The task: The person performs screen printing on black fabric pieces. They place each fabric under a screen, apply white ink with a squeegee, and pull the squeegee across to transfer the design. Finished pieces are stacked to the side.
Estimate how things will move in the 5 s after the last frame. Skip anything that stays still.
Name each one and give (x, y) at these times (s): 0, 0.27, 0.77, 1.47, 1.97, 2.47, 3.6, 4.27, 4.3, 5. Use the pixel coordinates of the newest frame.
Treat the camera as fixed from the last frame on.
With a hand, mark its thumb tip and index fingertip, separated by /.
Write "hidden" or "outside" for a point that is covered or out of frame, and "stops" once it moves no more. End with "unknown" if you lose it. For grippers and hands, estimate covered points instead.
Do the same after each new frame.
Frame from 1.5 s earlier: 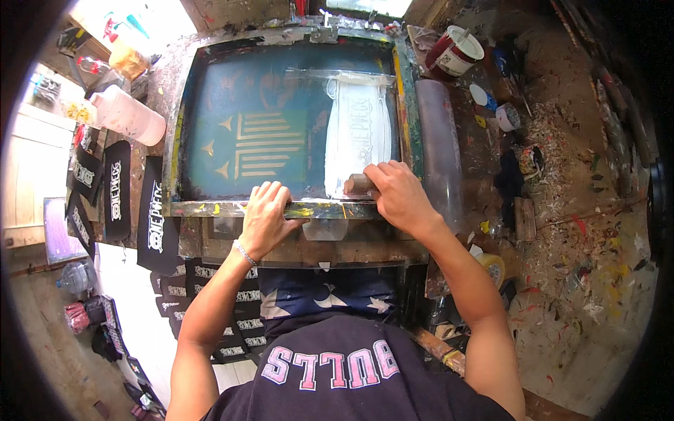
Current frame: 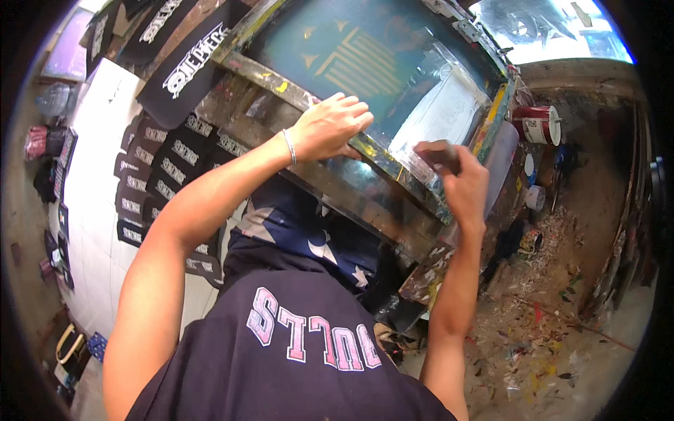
screen printing frame with teal mesh: (374, 79) (372, 75) (379, 66) (378, 64) (377, 65) (379, 65) (383, 64) (388, 65) (388, 65) (394, 71)
small wooden squeegee: (437, 157) (434, 153) (431, 153) (472, 74) (467, 73) (449, 85) (476, 83) (429, 149) (435, 136) (429, 130)
left hand: (355, 159)/(356, 128) (357, 155)/(360, 124) (352, 156)/(357, 126) (346, 161)/(349, 133) (348, 163)/(350, 134) (348, 162)/(350, 134) (342, 160)/(343, 132) stops
right hand: (444, 166)/(445, 149) (441, 160)/(444, 144) (442, 161)/(444, 145) (475, 83)/(483, 72) (473, 82)/(478, 69) (459, 95)/(461, 81) (481, 94)/(485, 79) (442, 160)/(440, 143) (450, 147)/(448, 130) (443, 141)/(438, 128)

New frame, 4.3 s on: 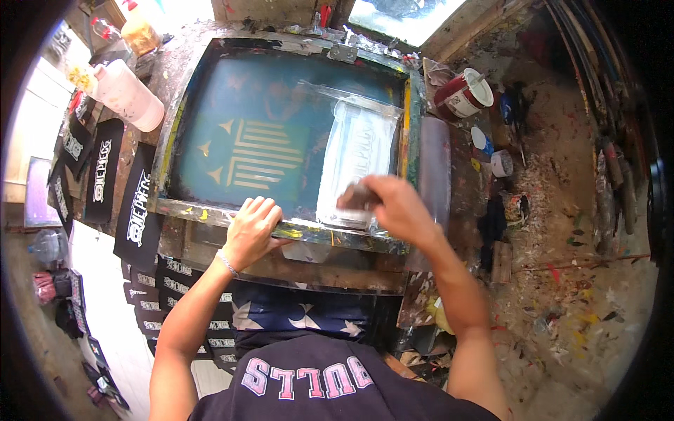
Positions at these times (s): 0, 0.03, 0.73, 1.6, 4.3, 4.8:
screen printing frame with teal mesh: (290, 137) (290, 136) (298, 138) (309, 134) outside (412, 3)
small wooden squeegee: (358, 197) (359, 181) (352, 178) (381, 196) hidden hidden
left hand: (289, 241)/(275, 220) (289, 240)/(276, 220) (286, 239)/(272, 218) (289, 211)/(271, 168) (232, 336)/(239, 332) (185, 285)/(186, 281)
right hand: (376, 200)/(366, 186) (378, 183)/(368, 169) (370, 181)/(360, 171) (367, 202)/(396, 183) outside outside

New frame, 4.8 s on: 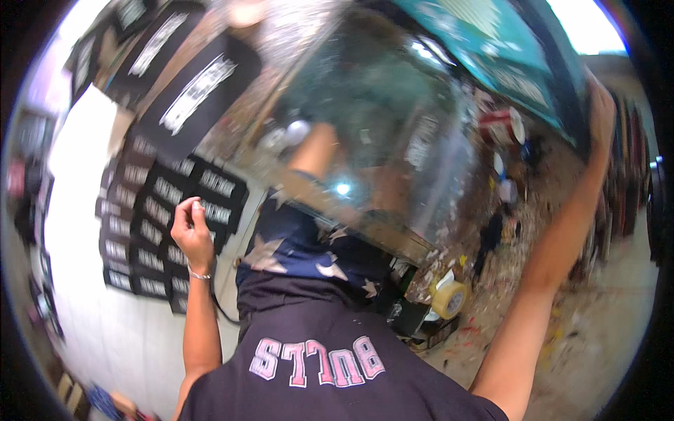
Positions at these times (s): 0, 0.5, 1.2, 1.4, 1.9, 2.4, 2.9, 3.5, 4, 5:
screen printing frame with teal mesh: (505, 53) (485, 35) (401, 96) (383, 98) (378, 99) (377, 99) (379, 99) (376, 99) (379, 100) (374, 103)
small wooden squeegee: hidden hidden (431, 189) (413, 190) (419, 170) (434, 174) (428, 178) (434, 171) (423, 174) (404, 172)
translucent plastic sheet with logo: (421, 158) (439, 163) (476, 181) stops
left hand: (198, 203)/(200, 199) (423, 200)/(423, 175) (336, 157)/(352, 139) (329, 168)/(341, 151) (331, 171)/(343, 151) (334, 174)/(346, 152) (335, 170)/(345, 152) (335, 168)/(347, 152) (336, 174)/(344, 153) (323, 178)/(335, 158)
right hand: (591, 79)/(585, 68) (582, 55)/(579, 48) (417, 206)/(437, 189) (410, 211)/(419, 189) (427, 176)/(429, 162) (440, 184)/(442, 169) (438, 186)/(439, 168) (440, 178)/(443, 165) (427, 178)/(432, 173) (412, 178)/(408, 169)

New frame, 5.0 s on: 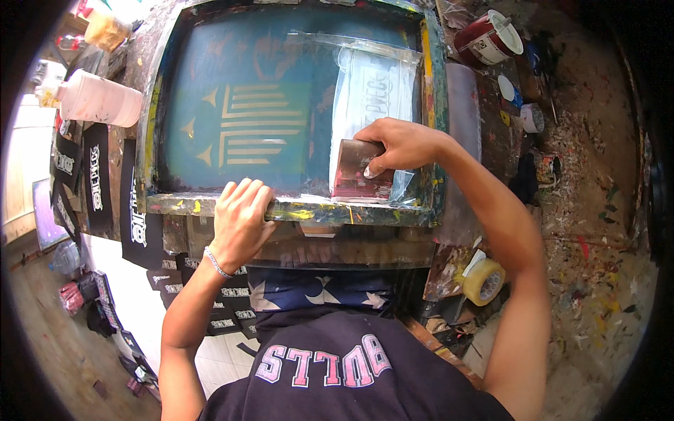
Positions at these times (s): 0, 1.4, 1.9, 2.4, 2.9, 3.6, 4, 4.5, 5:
screen printing frame with teal mesh: (290, 105) (323, 90) stops
small wooden squeegee: (361, 168) (541, 63) (542, 48) (542, 56) (540, 54) (528, 45) (531, 42) (533, 48) (530, 39)
white plastic spoon: (505, 24) (501, 29) (491, 9) (480, 16) stops
left hand: (273, 220)/(267, 202) (500, 26)/(500, 23) outside outside outside (437, 0)/(433, 3) outside/(437, 1) stops
right hand: (372, 173)/(367, 160) (551, 75)/(545, 69) (547, 59)/(547, 49) (535, 61)/(546, 54) (534, 57)/(545, 50) (530, 51)/(536, 42) (534, 49)/(539, 40) (537, 56)/(540, 42) (541, 49)/(540, 32)

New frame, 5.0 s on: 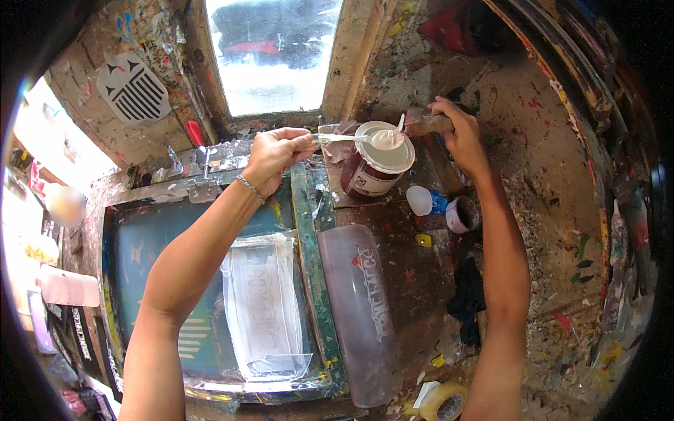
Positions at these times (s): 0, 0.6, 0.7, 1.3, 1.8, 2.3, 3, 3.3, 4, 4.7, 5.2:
small wooden squeegee: (428, 123) (437, 133) (435, 133) (436, 125) (438, 134) (433, 133) (503, 199) (502, 241) (505, 259) stops
white plastic spoon: (360, 138) (359, 138) (359, 138) (360, 138) (360, 138) (359, 137) (341, 130) (346, 130) hidden hidden hidden
left hand: (309, 135)/(309, 135) (309, 136)/(310, 134) (309, 135)/(310, 134) (308, 138)/(309, 137) (304, 139)/(308, 140) (306, 142)/(308, 139) (316, 114)/(318, 111) (346, 121)/(342, 114) (374, 125)/(367, 120) (229, 216)/(228, 192) (221, 256)/(221, 258)
right hand: (445, 126)/(435, 107) (444, 136)/(441, 120) (444, 135)/(439, 120) (451, 129)/(447, 111) (438, 148)/(449, 130) (446, 143)/(442, 124) (509, 208)/(516, 196) (511, 243)/(511, 240) (513, 258)/(520, 255) (532, 270)/(535, 262) (315, 233)/(307, 219)

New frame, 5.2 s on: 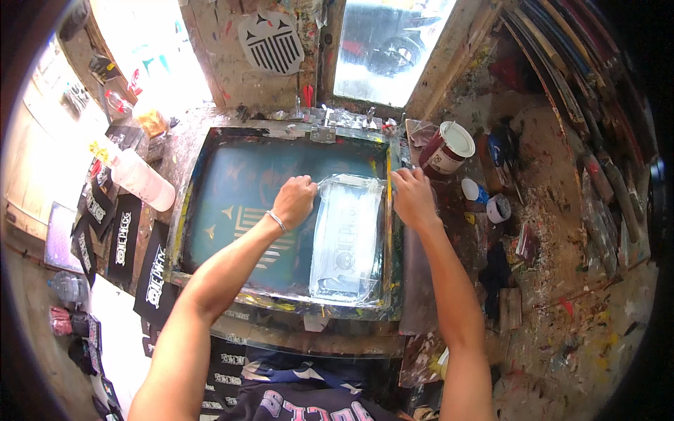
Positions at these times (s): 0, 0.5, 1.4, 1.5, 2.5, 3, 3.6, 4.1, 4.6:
ink-covered clear tape film: (347, 234) (347, 240) (343, 280) (342, 280) (389, 255) (303, 260) (415, 245) (366, 236) (437, 152)
left hand: (311, 193)/(309, 195) (328, 227)/(330, 227) (370, 319)/(368, 315) (376, 315)/(373, 310) (245, 298)/(237, 276) (245, 299)/(240, 281) (242, 298)/(238, 280) (241, 296)/(238, 277) (250, 303)/(236, 280)
right hand: (396, 190)/(392, 179) (390, 185)/(391, 184) (367, 319)/(370, 311) (368, 315)/(371, 305) (432, 256)/(437, 256) (314, 226)/(322, 220) (463, 223)/(465, 224) (401, 197)/(407, 190) (503, 69)/(497, 37)

